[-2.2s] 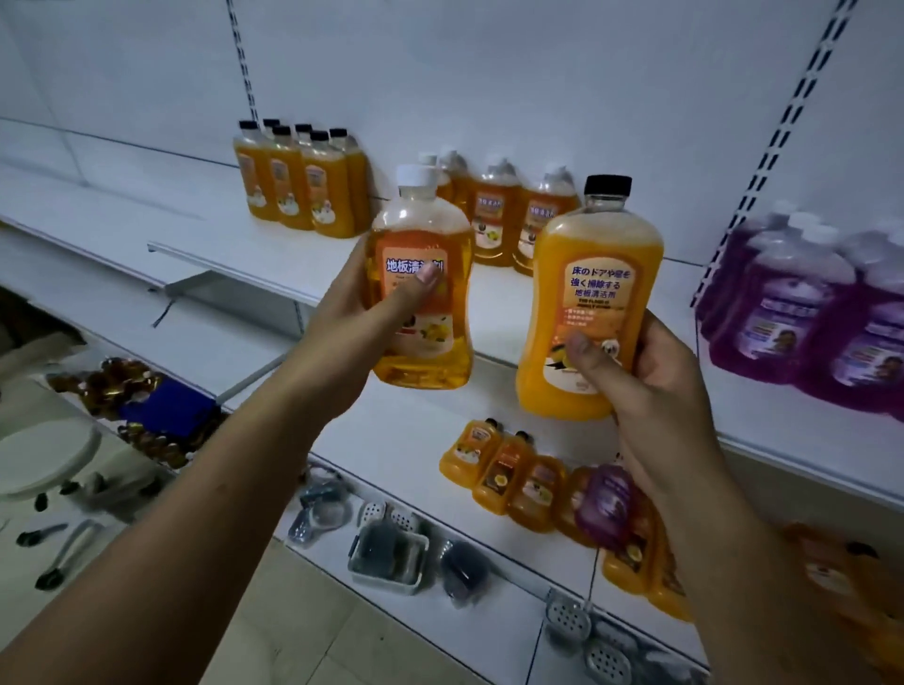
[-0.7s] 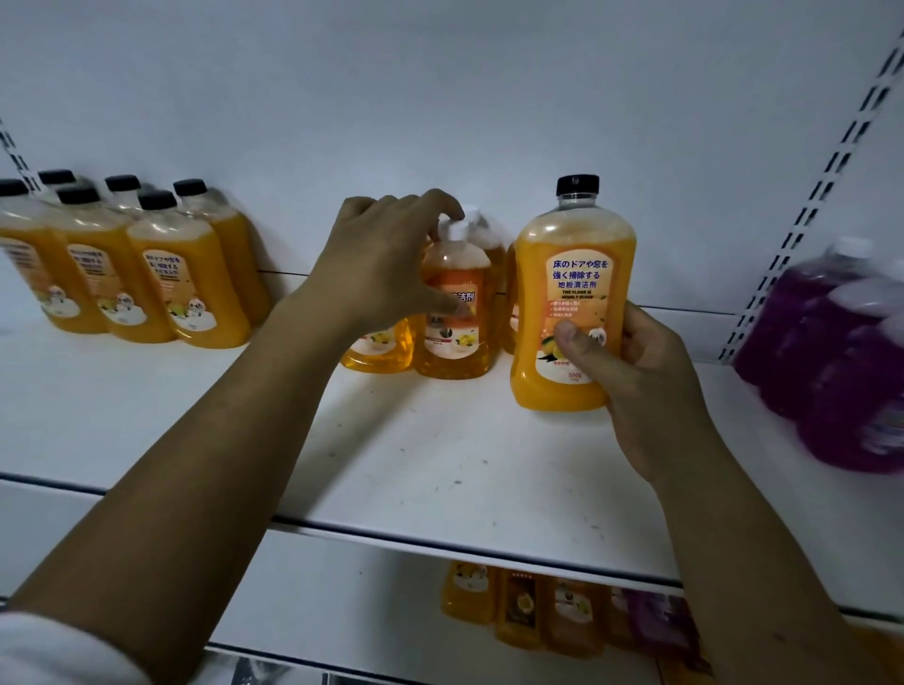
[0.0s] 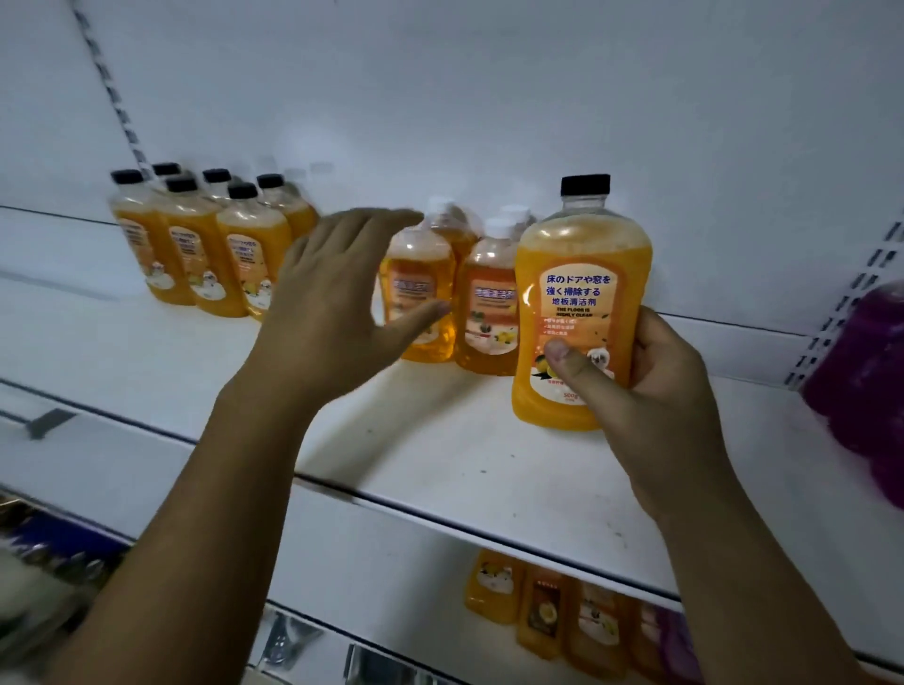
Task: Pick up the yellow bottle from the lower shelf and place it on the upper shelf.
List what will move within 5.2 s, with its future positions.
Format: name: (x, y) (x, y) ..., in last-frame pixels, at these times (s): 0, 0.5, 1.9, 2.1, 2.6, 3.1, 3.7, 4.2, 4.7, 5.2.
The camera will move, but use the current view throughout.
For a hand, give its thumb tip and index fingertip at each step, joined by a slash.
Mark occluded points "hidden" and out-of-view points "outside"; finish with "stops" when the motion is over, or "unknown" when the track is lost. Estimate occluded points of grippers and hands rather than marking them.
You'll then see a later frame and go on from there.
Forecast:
wide yellow bottle with black cap: (579, 311) (324, 321) (124, 257) (127, 256) (126, 256) (113, 245) stops
wide yellow bottle with black cap: (494, 583) (494, 583) (494, 583) (494, 583) (494, 583) (494, 583) (494, 583) (494, 583) (496, 566) (480, 624)
tall orange Floor Cleaner bottle: (544, 610) (544, 610) (544, 610) (544, 610) (544, 610) (544, 610) (544, 610) (544, 610) (542, 575) (536, 639)
left hand: (446, 301)/(413, 218) (157, 434)/(119, 380) (30, 358)/(66, 345) (28, 357)/(68, 345) (28, 358)/(70, 345) (21, 354)/(59, 342) (198, 512)/(240, 451) (448, 666)/(450, 617) (507, 583)/(490, 568) (485, 651)/(479, 632)
right hand: (558, 348)/(573, 309) (277, 375)/(318, 323) (77, 273)/(139, 225) (81, 274)/(146, 218) (95, 273)/(147, 223) (82, 270)/(140, 216) (282, 521)/(337, 443) (573, 679)/(600, 647) (493, 632)/(514, 595) (501, 672)/(562, 638)

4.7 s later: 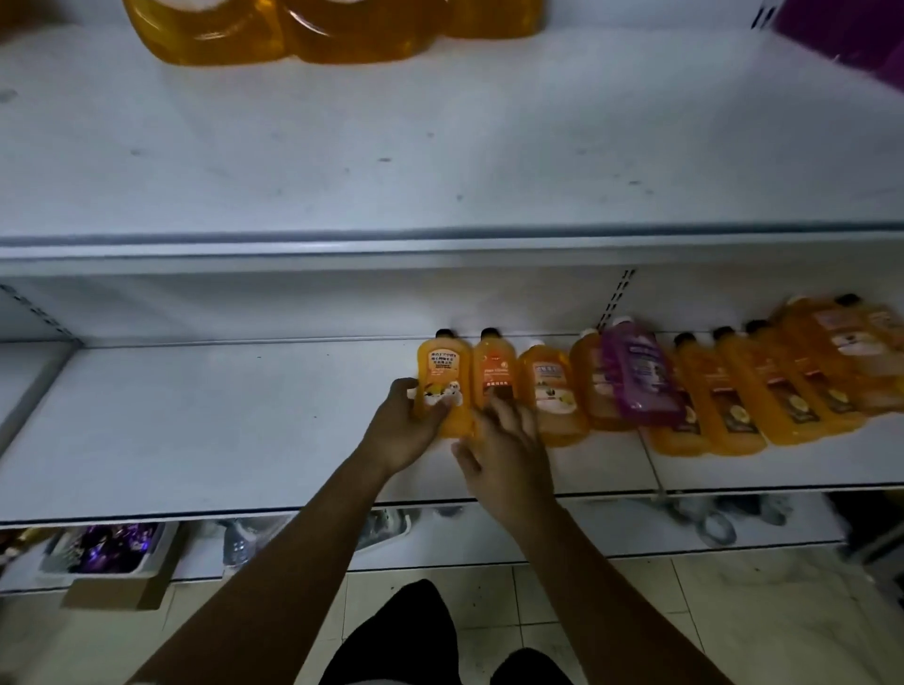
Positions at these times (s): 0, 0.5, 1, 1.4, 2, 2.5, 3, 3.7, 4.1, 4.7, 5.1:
wide yellow bottle with black cap: (444, 381) (440, 441) (317, 522) outside hidden outside outside outside hidden hidden hidden
tall orange Floor Cleaner bottle: (494, 374) (501, 434) (453, 500) (377, 550) hidden outside outside outside outside hidden hidden
left hand: (460, 390)/(437, 385) (453, 461)/(442, 447) (337, 586)/(330, 507) outside unknown
right hand: (456, 442)/(470, 402) (474, 473)/(527, 423) (461, 577)/(448, 498) outside/(365, 496) unknown

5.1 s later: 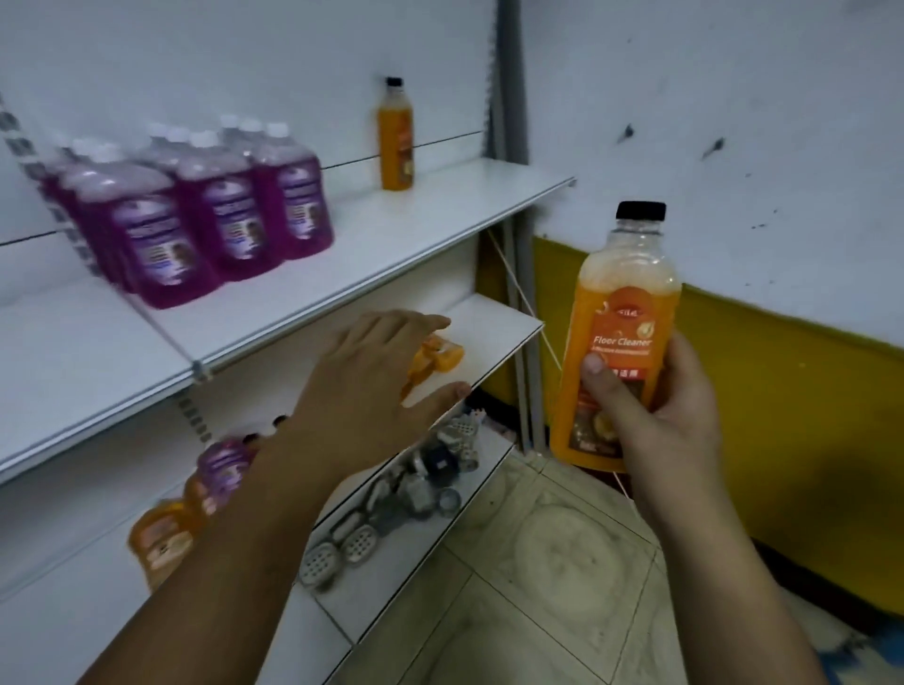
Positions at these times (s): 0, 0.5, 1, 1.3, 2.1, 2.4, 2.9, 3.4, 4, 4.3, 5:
tall orange Floor Cleaner bottle: (616, 342) (642, 230) (602, 184) (546, 142) (416, 125) (412, 136) stops
wide yellow bottle with black cap: hidden hidden hidden (447, 298) (447, 298) (447, 298) (447, 298) (447, 298) (447, 298) (447, 298) (439, 316)
left hand: (463, 379)/(445, 322) (557, 247)/(542, 218) (547, 206)/(526, 188) (504, 190)/(474, 185) (472, 190)/(445, 191) (474, 188)/(445, 192) (470, 191)/(446, 190) (474, 177)/(453, 179) (496, 272)/(481, 283) (441, 329)/(408, 331) (440, 343)/(409, 346)
right hand: (594, 359)/(615, 325) (623, 228)/(645, 213) (601, 177)/(602, 171) (549, 137)/(552, 129) (430, 126)/(427, 107) (425, 136)/(425, 108) (423, 137)/(427, 123) (471, 122)/(469, 115) (529, 232)/(528, 232) (465, 311)/(459, 306) (456, 348)/(453, 349)

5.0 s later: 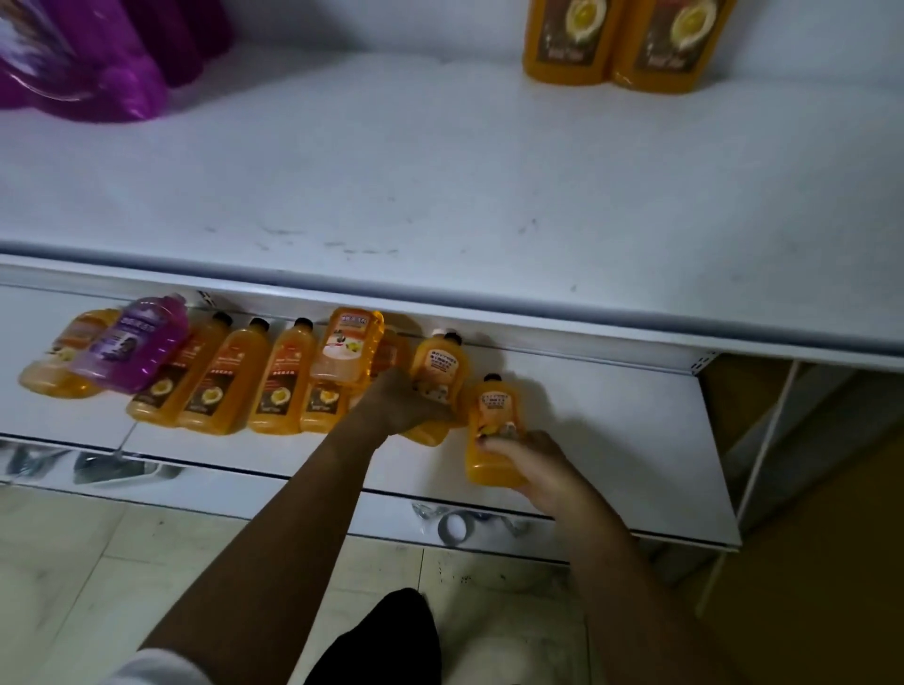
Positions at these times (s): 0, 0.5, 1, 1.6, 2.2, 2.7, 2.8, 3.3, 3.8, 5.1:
wide yellow bottle with black cap: (435, 384) (379, 462) hidden hidden hidden hidden hidden hidden outside outside
wide yellow bottle with black cap: (494, 431) (521, 449) outside hidden hidden hidden hidden hidden outside outside
left hand: (456, 413)/(432, 373) (423, 496)/(385, 428) outside unknown
right hand: (472, 443)/(489, 435) (495, 480)/(508, 438) outside/(291, 583) unknown

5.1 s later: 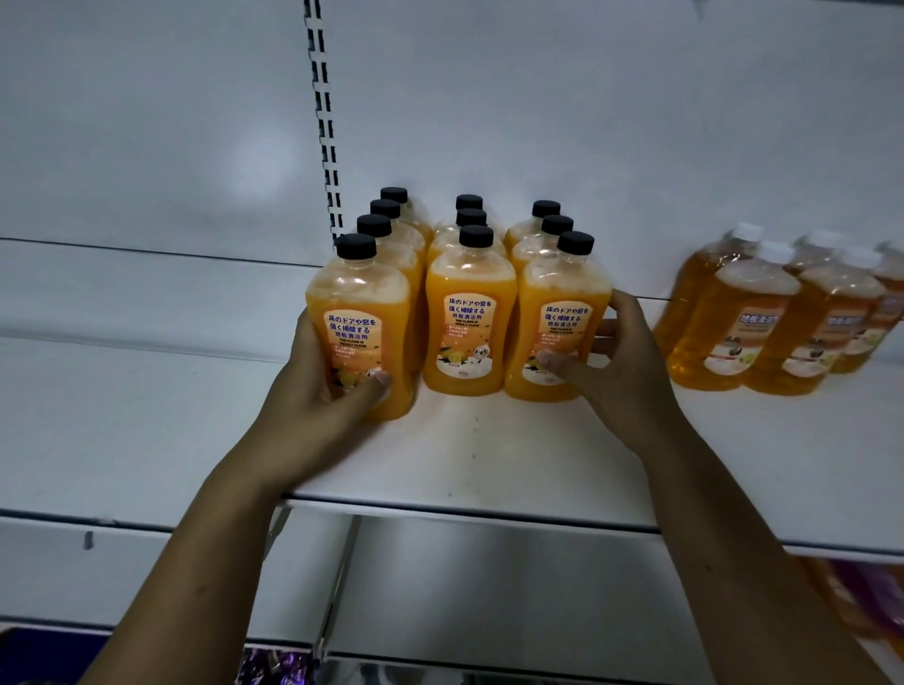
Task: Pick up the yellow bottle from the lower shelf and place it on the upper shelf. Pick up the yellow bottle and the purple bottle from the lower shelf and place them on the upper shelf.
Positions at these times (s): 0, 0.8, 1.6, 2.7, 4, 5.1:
clear amber bottle with white cap: (788, 603) (788, 603) (788, 603) (791, 590) outside outside
purple bottle with white cap: hidden (876, 587) (876, 587) outside outside outside
left hand: (381, 374)/(354, 306) (466, 512)/(434, 414) outside (856, 632)/(782, 598) outside outside
right hand: (541, 345)/(585, 291) (613, 513)/(649, 451) outside outside outside outside

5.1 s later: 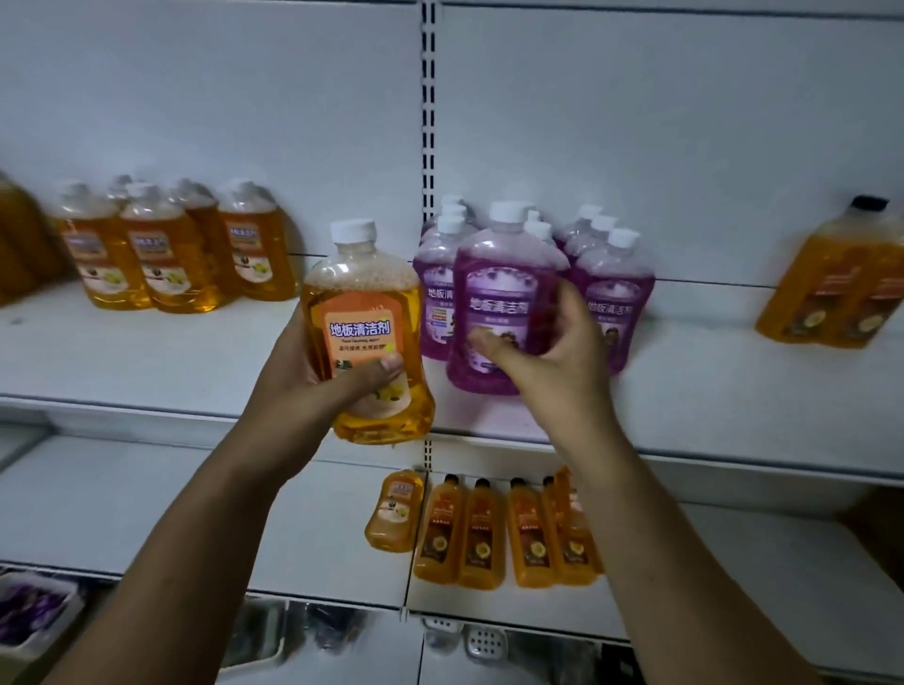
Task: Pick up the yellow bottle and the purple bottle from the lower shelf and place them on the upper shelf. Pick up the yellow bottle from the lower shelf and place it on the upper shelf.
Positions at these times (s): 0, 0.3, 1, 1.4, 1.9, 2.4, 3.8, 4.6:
clear amber bottle with white cap: (367, 339) (338, 330) (297, 337) (217, 349) (179, 265) (241, 255) (234, 258) (234, 258)
purple bottle with white cap: (501, 304) (453, 306) (459, 316) stops
left hand: (401, 362)/(368, 299) (356, 347)/(333, 294) (302, 320)/(288, 294) (214, 325)/(190, 282) (178, 245)/(147, 196) (240, 250)/(226, 199) (204, 279)/(181, 225) (352, 538)/(350, 511)
right hand: (474, 333)/(519, 279) (426, 330)/(477, 277) (429, 338)/(497, 282) (336, 366)/(359, 324) (226, 367)/(246, 331) (234, 365)/(249, 340) (235, 364)/(247, 338) (426, 530)/(439, 518)

